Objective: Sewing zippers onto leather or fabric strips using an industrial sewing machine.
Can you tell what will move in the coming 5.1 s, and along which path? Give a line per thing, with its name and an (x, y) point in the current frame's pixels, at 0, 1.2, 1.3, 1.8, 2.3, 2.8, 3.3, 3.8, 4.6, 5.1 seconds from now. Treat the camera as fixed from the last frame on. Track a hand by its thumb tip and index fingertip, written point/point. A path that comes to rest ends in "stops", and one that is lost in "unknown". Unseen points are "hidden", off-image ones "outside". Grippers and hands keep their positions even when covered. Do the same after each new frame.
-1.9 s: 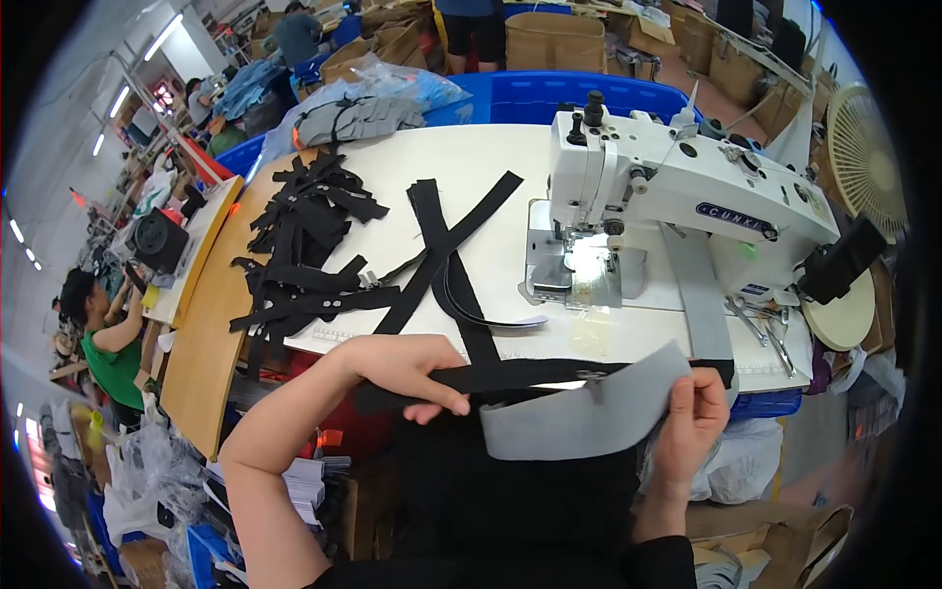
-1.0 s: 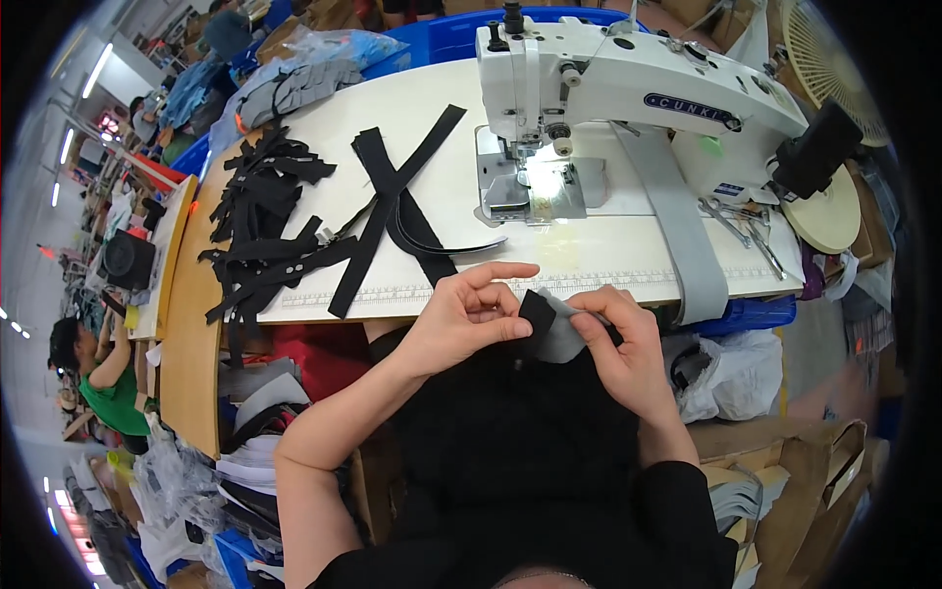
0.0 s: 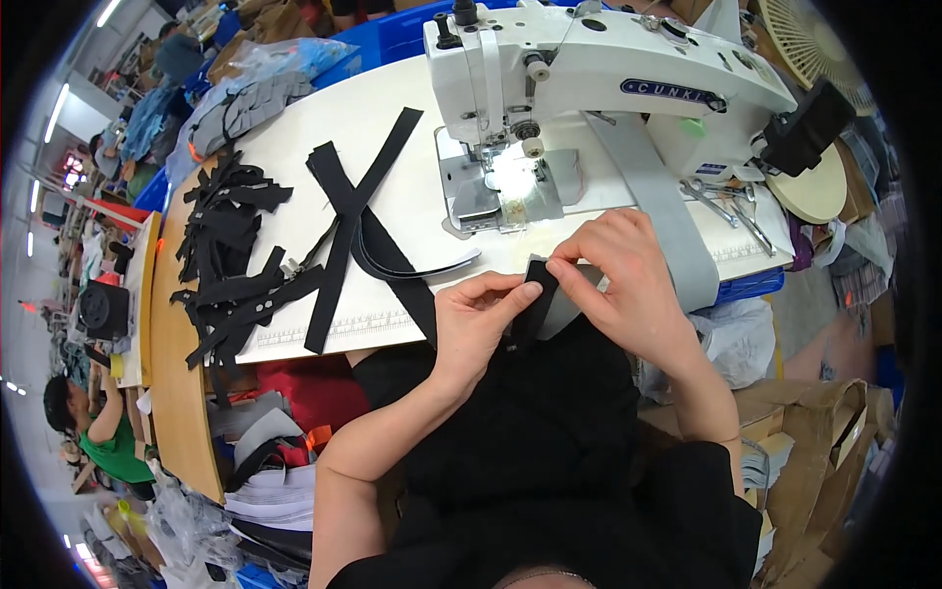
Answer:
gray leather strip: (565, 309) (564, 301) (566, 304) (569, 303) (572, 306) (548, 212) stops
black zipper with metal sliders: (530, 312) (536, 301) (539, 303) (544, 302) (547, 308) (519, 212) stops
black fabric strip: (355, 209) (355, 209) (355, 209) (355, 209) (355, 209) (355, 209) (355, 209) (394, 242) (500, 277) (503, 284)
stack of black strips with pale backing: (364, 246) (364, 246) (364, 246) (364, 246) (364, 246) (368, 248) (395, 242) (373, 240) stops
left hand: (529, 293)/(526, 280) (511, 266)/(515, 248) (512, 266)/(517, 248) (513, 271)/(518, 248) (494, 271)/(497, 245) (344, 183)/(338, 180) (373, 240)/(347, 225) (394, 198)/(402, 205) (485, 225)/(493, 234) (489, 236)/(489, 239)
right hand: (559, 265)/(569, 264) (513, 201)/(529, 199) (513, 192)/(527, 187) (510, 180)/(524, 180) (510, 173)/(528, 170) (447, 297)/(457, 273) (458, 308)/(472, 283) (422, 299)/(439, 231) (504, 251)/(516, 226) (507, 248)/(522, 225)

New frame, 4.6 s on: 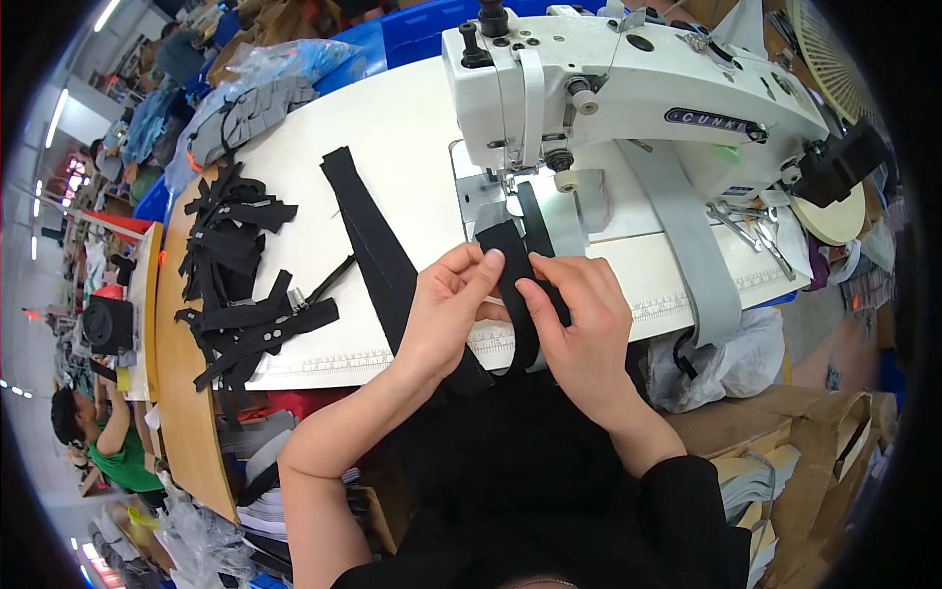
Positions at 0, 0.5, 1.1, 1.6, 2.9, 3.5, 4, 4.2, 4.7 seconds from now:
gray leather strip: (565, 233) (565, 233) (565, 233) (565, 233) (565, 233) (565, 233) (565, 233) (565, 233) (587, 354)
black zipper with metal sliders: (537, 236) (537, 236) (537, 236) (537, 236) (537, 236) (537, 236) (537, 236) (537, 236) (558, 331)
left hand: (505, 259)/(512, 267) (508, 269)/(507, 270) (520, 272)/(522, 256) (496, 221)/(506, 220) (500, 256)/(508, 231) (497, 263)/(506, 219) (501, 271)/(500, 225) (503, 271)/(501, 224) (491, 247)/(496, 220)
right hand: (525, 288)/(538, 261) (529, 284)/(545, 260) (528, 287)/(529, 280) (527, 274)/(534, 273) (524, 253)/(539, 241) (523, 238)/(534, 236) (526, 247)/(536, 247) (524, 244)/(533, 245) (548, 266)/(524, 235)

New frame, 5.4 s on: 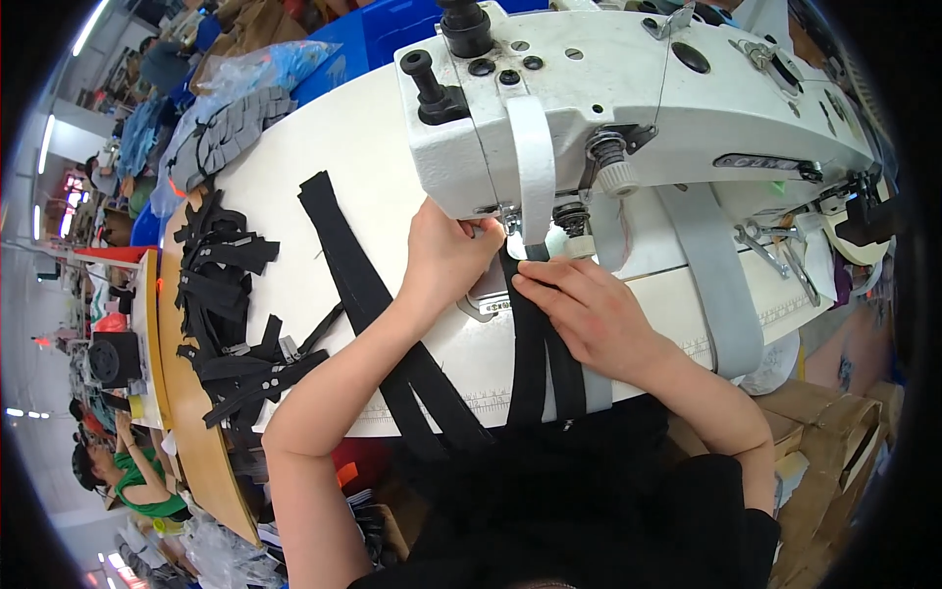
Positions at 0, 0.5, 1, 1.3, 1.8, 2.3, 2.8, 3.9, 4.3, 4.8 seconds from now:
gray leather strip: (596, 390) (596, 391) (596, 390) (595, 389) (584, 304) (591, 367) (589, 372) (591, 384) (593, 413) (594, 422)
black zipper with metal sliders: (567, 380) (568, 381) (567, 380) (566, 380) (564, 372) (562, 369) (553, 373) (558, 382) (560, 399) (560, 411)
black fabric strip: (528, 361) (525, 361) (525, 359) (524, 363) (526, 371) (474, 384) (508, 397) (535, 403) (539, 422) (535, 418)
left hand: (494, 232)/(479, 213) (493, 230)/(473, 210) (509, 275)/(498, 246) (510, 272)/(499, 246) (494, 300)/(483, 284) (457, 351)/(477, 367) (483, 426)/(512, 413) (566, 466)/(563, 467) (572, 488)/(565, 488) (569, 488)/(561, 485)
right hand: (553, 309)/(524, 281) (555, 309)/(523, 274) (552, 306)/(531, 279) (550, 303)/(532, 279) (579, 363)/(583, 349) (564, 435)/(579, 433) (556, 435)/(570, 436) (568, 500)/(573, 501) (574, 522)/(583, 525) (577, 524)/(575, 525)

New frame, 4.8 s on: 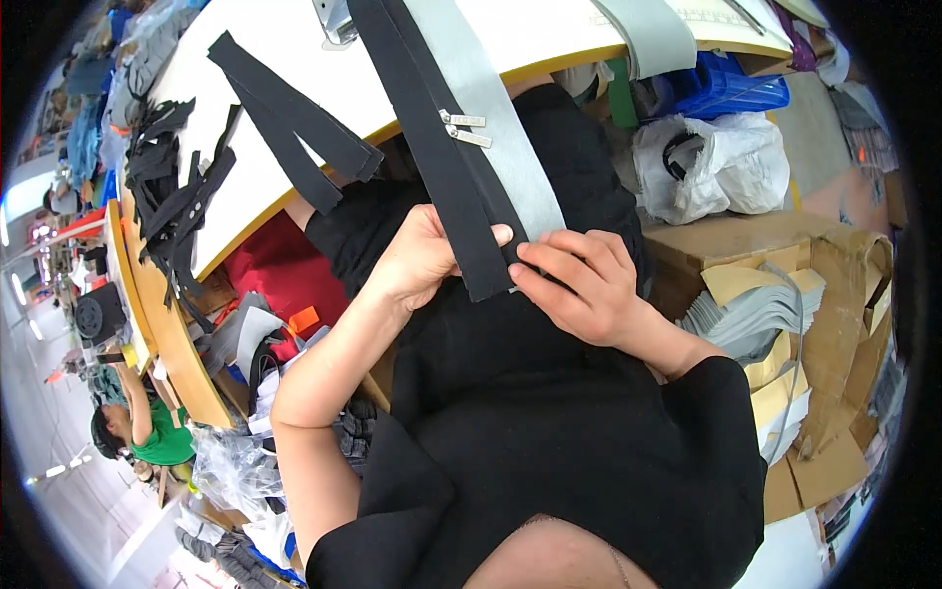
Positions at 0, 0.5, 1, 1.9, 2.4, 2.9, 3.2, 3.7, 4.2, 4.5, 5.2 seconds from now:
gray leather strip: (493, 110) (487, 94) (481, 84) (489, 78) (474, 51) (454, 29) (445, 15) outside outside outside (454, 19)
black zipper with metal sliders: (453, 115) (454, 107) (449, 103) (461, 98) (445, 66) (429, 54) (415, 39) (406, 22) (405, 15) (403, 10) (417, 17)
black fabric strip: (428, 133) (416, 125) (403, 94) (405, 74) (398, 59) (393, 52) (390, 52) (391, 34) (393, 31) (390, 24) (400, 23)
left hand: (504, 225)/(496, 228) (439, 186)/(407, 130) (363, 40)/(366, 19) (371, 36)/(373, 11) (368, 36)/(377, 5) (372, 35)/(379, 3) (373, 34)/(377, 7) (374, 32)/(380, 3) (371, 34)/(380, 7) (376, 32)/(378, 6) (377, 44)/(389, 6)
right hand: (534, 285)/(522, 271) (538, 290)/(521, 281) (532, 289)/(518, 279) (528, 277)/(502, 264) (504, 235)/(480, 225) (471, 181)/(452, 167) (451, 141)/(435, 122) (435, 87)/(424, 73) (434, 74)/(424, 60) (430, 62)/(420, 51) (415, 4)/outside

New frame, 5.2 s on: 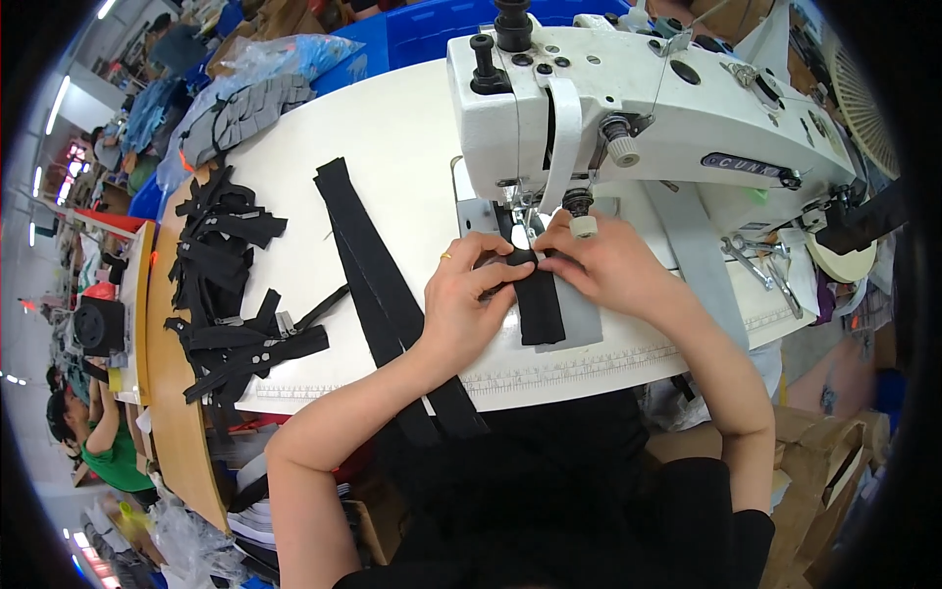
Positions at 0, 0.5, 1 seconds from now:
right hand: (549, 269)/(542, 248) (548, 246)/(562, 234) (543, 215)/(556, 208)

